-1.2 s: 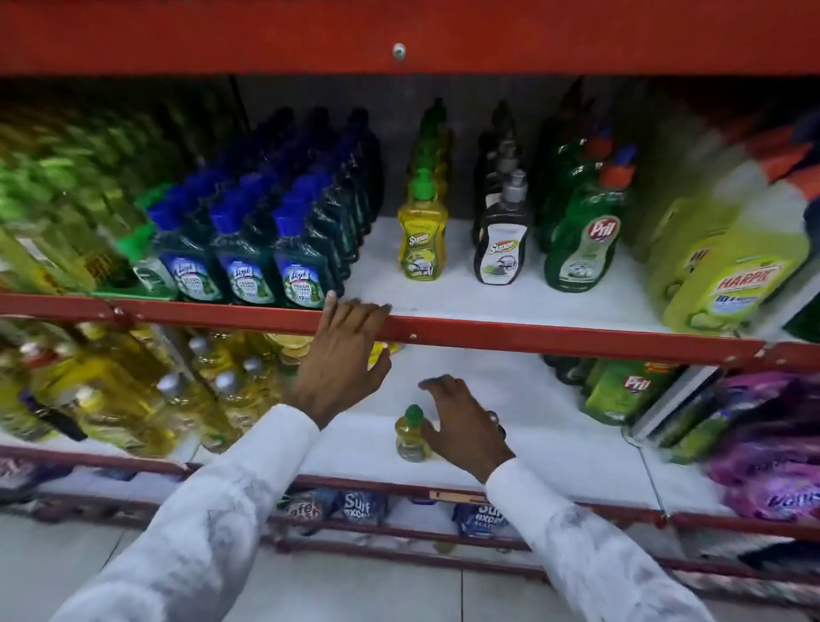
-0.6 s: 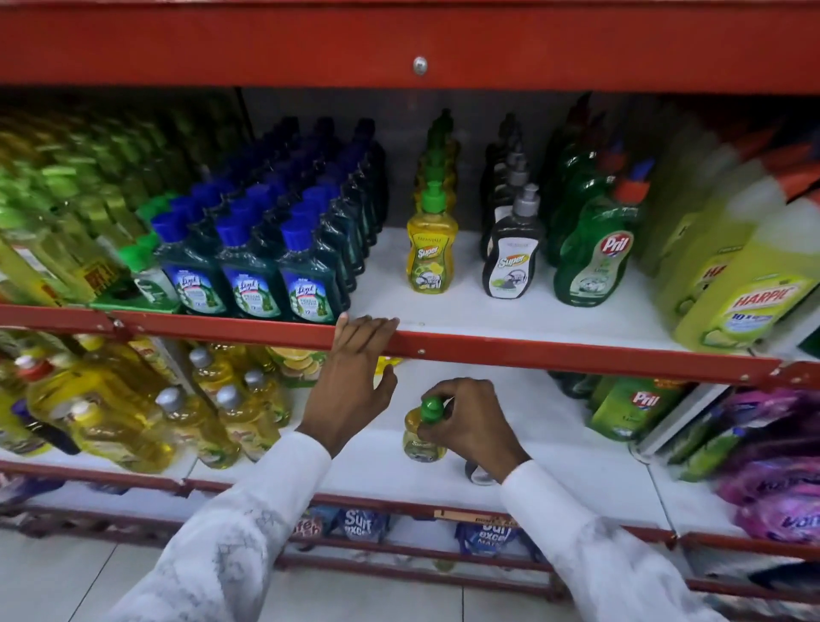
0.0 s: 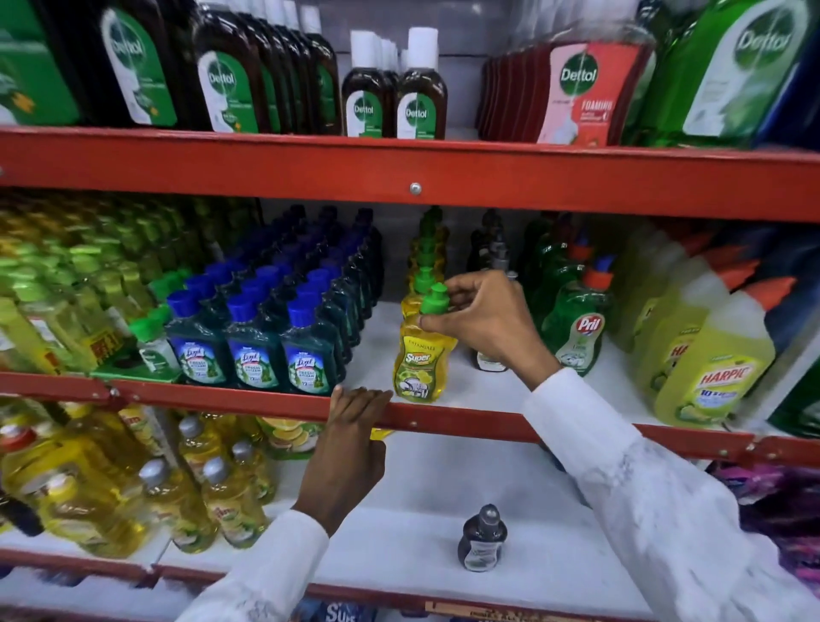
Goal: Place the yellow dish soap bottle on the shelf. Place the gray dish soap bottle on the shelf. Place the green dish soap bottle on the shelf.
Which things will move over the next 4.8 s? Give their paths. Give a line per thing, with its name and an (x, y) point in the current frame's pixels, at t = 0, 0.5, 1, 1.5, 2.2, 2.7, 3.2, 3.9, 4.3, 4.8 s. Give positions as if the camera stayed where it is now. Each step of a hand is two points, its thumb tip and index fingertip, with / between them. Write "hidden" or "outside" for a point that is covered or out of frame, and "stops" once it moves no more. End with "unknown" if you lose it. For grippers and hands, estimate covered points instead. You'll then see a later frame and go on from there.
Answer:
dark gray dish soap bottle: (483, 541) (483, 541) (483, 541) (492, 544) (554, 378) (504, 357) (496, 354) stops
green Pril dish soap bottle: (802, 404) (802, 404) (802, 404) (802, 404) (802, 404) (802, 404) (802, 404) outside outside (629, 347)
left hand: (367, 445)/(389, 393) (370, 447)/(390, 396) (417, 457)/(422, 404) (465, 458)/(475, 404) (452, 462)/(480, 406) (455, 464)/(479, 409) (545, 465)/(545, 415) (605, 459)/(600, 427) (596, 463)/(600, 424) (570, 468)/(563, 411)
right hand: (416, 322)/(429, 304) (398, 325)/(420, 296) (478, 385)/(484, 362) (487, 543)/(482, 521) (541, 345)/(551, 327) (494, 329)/(507, 306) (578, 344)/(587, 320) (799, 378)/outside outside (583, 352)/(636, 345)

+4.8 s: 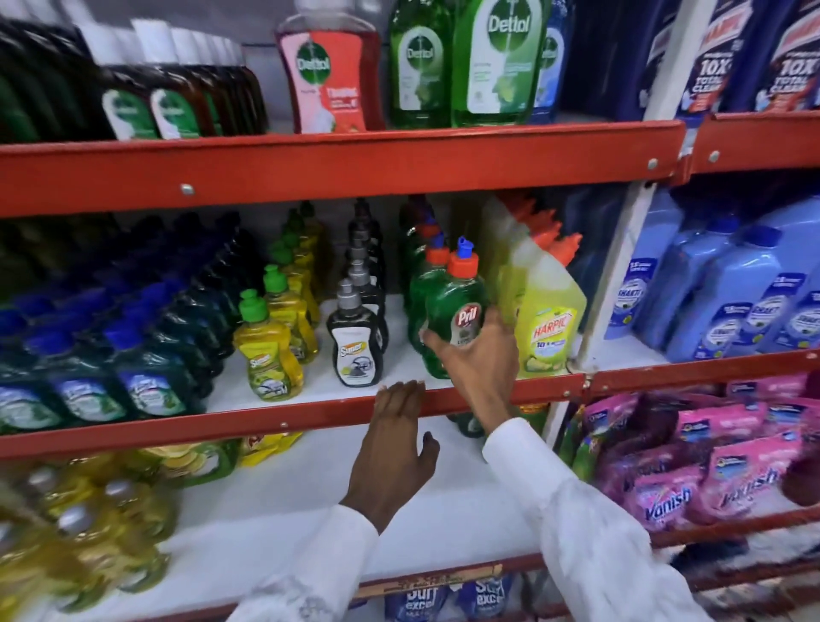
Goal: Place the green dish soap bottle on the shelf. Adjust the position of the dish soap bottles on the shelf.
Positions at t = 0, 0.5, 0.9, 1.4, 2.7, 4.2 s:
green Pril dish soap bottle: (456, 315) (443, 330) (441, 330) (441, 326) stops
left hand: (428, 436)/(421, 384) (415, 399)/(403, 353) (434, 369)/(424, 345) (432, 363)/(420, 338) (355, 370)/(355, 345) (261, 388)/(271, 362)
right hand: (420, 326)/(474, 312) (421, 350)/(465, 321) (453, 368)/(464, 337) (452, 364)/(467, 337) (386, 368)/(382, 347) (303, 379)/(299, 356)

